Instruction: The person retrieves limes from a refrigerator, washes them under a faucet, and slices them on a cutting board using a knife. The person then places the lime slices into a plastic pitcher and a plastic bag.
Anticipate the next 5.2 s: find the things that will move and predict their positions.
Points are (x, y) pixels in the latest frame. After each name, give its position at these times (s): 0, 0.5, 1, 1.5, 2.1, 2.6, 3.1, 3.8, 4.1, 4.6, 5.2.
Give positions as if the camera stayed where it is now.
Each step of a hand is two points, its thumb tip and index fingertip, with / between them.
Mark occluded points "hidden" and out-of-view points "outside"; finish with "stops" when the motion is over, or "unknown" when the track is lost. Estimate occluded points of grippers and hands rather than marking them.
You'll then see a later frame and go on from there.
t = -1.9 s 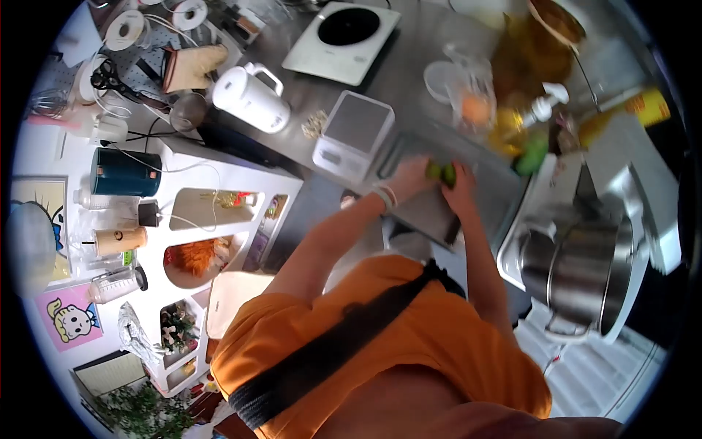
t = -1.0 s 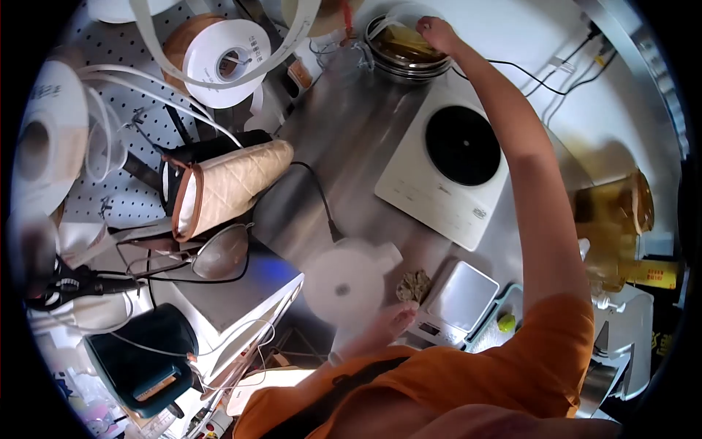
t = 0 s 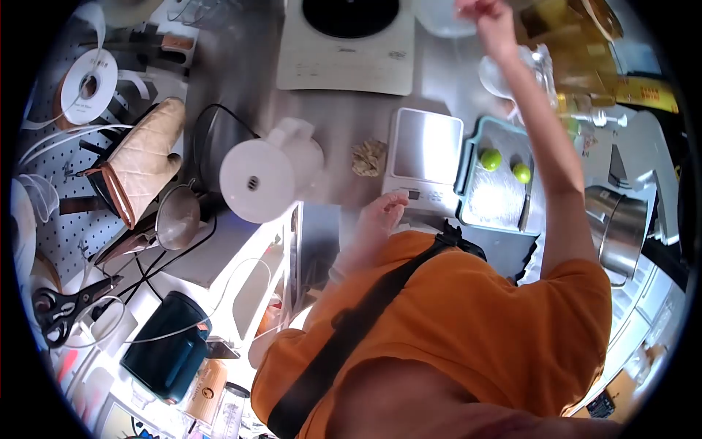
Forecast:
green lime: (522, 172) (522, 172) (522, 172) (522, 172) (522, 172) (522, 172) (525, 176) (504, 174) (504, 175) stops
black-handled knife: (526, 203) (526, 203) (526, 203) (526, 203) hidden hidden (525, 193) (525, 201) (525, 202) (515, 180) (528, 208)
translucent plastic pitcher: (444, 15) (469, 78) (462, 70) (462, 70) (488, 74) (477, 76) stops
translucent plastic pitcher: (497, 75) (497, 75) (502, 68) (524, 108) (540, 139) (506, 100) (500, 108) stops
left hand: (401, 207)/(405, 201) (470, 255)/(472, 249) (477, 261)/(481, 250) (459, 137)/(451, 116) (476, 95)/(459, 71) (456, 124)/(441, 94) (523, 184)/(535, 169) (514, 191)/(512, 171) (515, 190)/(512, 172) (519, 193)/(515, 177) (519, 194)/(521, 173)
right hand: (465, 8)/(459, 0) (467, 99)/(460, 90) (497, 94)/(495, 88) (539, 142)/(539, 130) (547, 167)/(544, 156) (519, 128)/(519, 120) (520, 207)/(531, 202) (527, 226)/(529, 225) (528, 226)/(531, 224) (518, 205)/(518, 202) (526, 233)/(529, 233)

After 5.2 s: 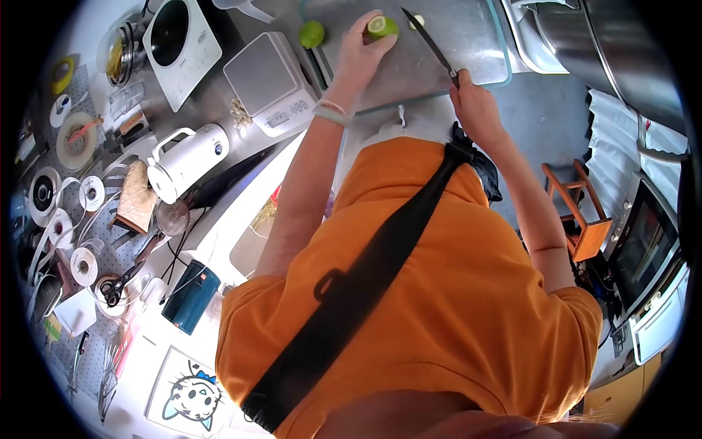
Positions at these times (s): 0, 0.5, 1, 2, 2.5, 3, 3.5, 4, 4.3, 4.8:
green lime: (381, 29) (371, 42) (370, 40) (375, 39) (372, 37) (370, 38) (370, 38) (366, 35) (367, 38) (370, 38)
black-handled knife: (437, 52) (414, 65) (389, 41) (414, 61) (399, 52) (404, 57) (404, 59) (381, 41) (385, 42) (397, 57)
left hand: (394, 42)/(377, 17) (377, 55)/(361, 32) (376, 51)/(361, 31) (380, 53)/(365, 33) (375, 46)/(362, 31) (373, 44)/(361, 28) (374, 46)/(360, 32) (366, 38)/(354, 28) (377, 45)/(363, 33) (376, 45)/(363, 32)
right hand: (451, 87)/(461, 85) (434, 94)/(443, 93) (412, 68)/(415, 63) (434, 94)/(444, 91) (427, 83)/(428, 80) (431, 90)/(432, 87) (433, 91)/(435, 88) (412, 70)/(413, 65) (413, 72)/(414, 67) (420, 86)/(423, 83)

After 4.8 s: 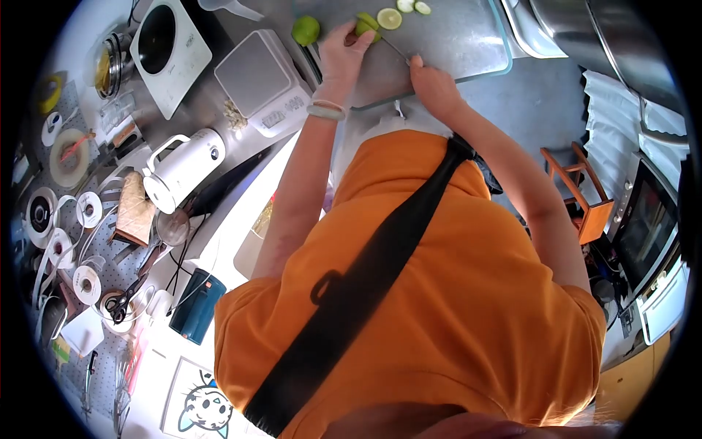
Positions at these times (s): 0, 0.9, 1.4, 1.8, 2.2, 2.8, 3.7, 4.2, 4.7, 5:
green lime: (365, 30) hidden hidden hidden hidden (369, 57) stops
black-handled knife: (393, 47) (424, 50) (431, 50) (436, 42) (442, 39) (444, 31) (444, 44) (439, 45) (445, 38) (448, 36)
round lime slice: (389, 19) (389, 19) hidden hidden hidden hidden (399, 18) (400, 18) (396, 18) (371, 7)
round lime slice: (370, 21) (382, 23) (387, 21) (389, 20) (391, 19) (390, 18) (389, 17) (389, 17) (393, 17) (370, 6)
left hand: (371, 36)/(356, 24) (389, 41)/(368, 11) (391, 35)/(385, 7) (390, 29)/(390, 6) (393, 25)/(395, 9) (393, 21)/(399, 9) (392, 25)/(400, 14) (392, 28)/(401, 8) (398, 30)/(397, 5) (380, 16)/(373, 5)
right hand: (419, 76)/(421, 72) (448, 82)/(457, 80) (457, 79)/(465, 75) (468, 68)/(472, 61) (474, 66)/(478, 59) (478, 49)/(474, 34) (468, 65)/(466, 57) (459, 66)/(459, 58) (464, 66)/(465, 60) (470, 68)/(471, 63)

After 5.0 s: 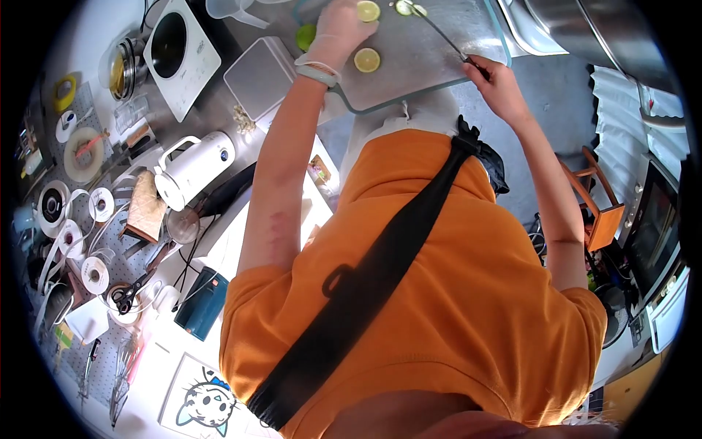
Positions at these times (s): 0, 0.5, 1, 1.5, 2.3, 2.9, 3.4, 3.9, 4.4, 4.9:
green lime: (367, 60) (366, 59) (370, 51) (373, 45) (368, 42) (370, 45) (353, 47) stops
black-handled knife: (443, 36) (417, 60) (420, 59) (411, 67) (400, 57) (392, 56) (412, 63) (449, 47) (459, 43) (457, 44)
round lime slice: hidden hidden hidden hidden hidden hidden (383, 32) (383, 32) (386, 27) (356, 16)
left hand: (376, 21)/(369, 10) (372, 66)/(357, 36) (379, 61)/(368, 37) (384, 56)/(363, 37) (380, 53)/(361, 39) (380, 55)/(360, 41) (364, 57)/(344, 42) (361, 60)/(343, 41) (381, 23)/(379, 19) (326, 27)/(311, 2)
right hand: (465, 67)/(467, 62) (441, 88)/(452, 90) (443, 88)/(453, 90) (433, 93)/(445, 93) (421, 79)/(433, 77) (411, 76)/(421, 75) (434, 85)/(446, 83) (464, 81)/(475, 84) (472, 82)/(480, 84) (469, 83)/(478, 87)

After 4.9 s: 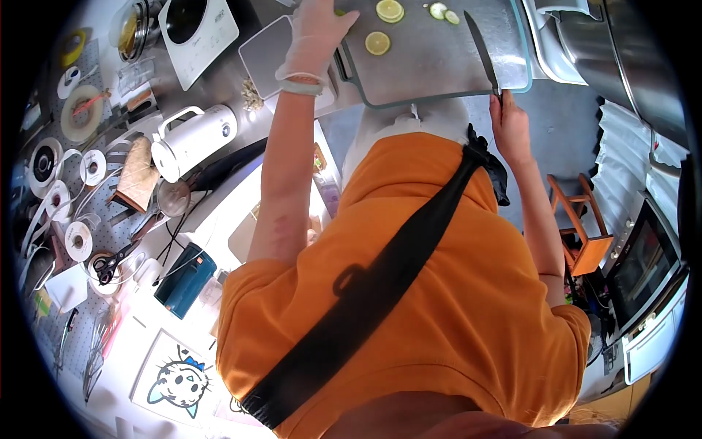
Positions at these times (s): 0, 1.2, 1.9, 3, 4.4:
black-handled knife: (485, 57) hidden (457, 65) (465, 77) (475, 75)
left hand: (358, 15)/outside (432, 62)/(424, 32) stops

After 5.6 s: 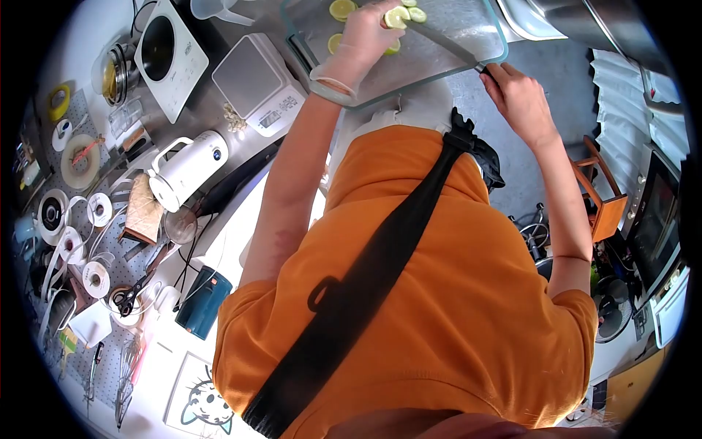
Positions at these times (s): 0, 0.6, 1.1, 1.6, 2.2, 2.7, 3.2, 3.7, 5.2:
black-handled knife: (454, 48) (456, 48) (444, 37) (446, 33) (446, 35) (426, 48) (424, 54) (418, 48) (464, 30)
round lime slice: (342, 10) (342, 10) (342, 10) (345, 11) outside hidden hidden hidden hidden
round lime slice: (396, 18) (398, 19) (385, 13) (345, 9) outside hidden hidden hidden hidden
left hand: (400, 26)/(402, 2) (403, 30)/(408, 8) (398, 24)/(396, 5) (355, 23)/outside outside (377, 49)/(364, 20) (398, 45)/(382, 21) (399, 41)/(382, 25) (400, 52)/(382, 28)
right hand: (485, 77)/(494, 76) (484, 74)/(495, 75) (470, 67)/(466, 81) (471, 63)/(463, 79) (473, 70)/(467, 84) (450, 84)/(455, 82) (447, 89)/(459, 90) (438, 84)/(451, 87) (469, 66)/(481, 72)

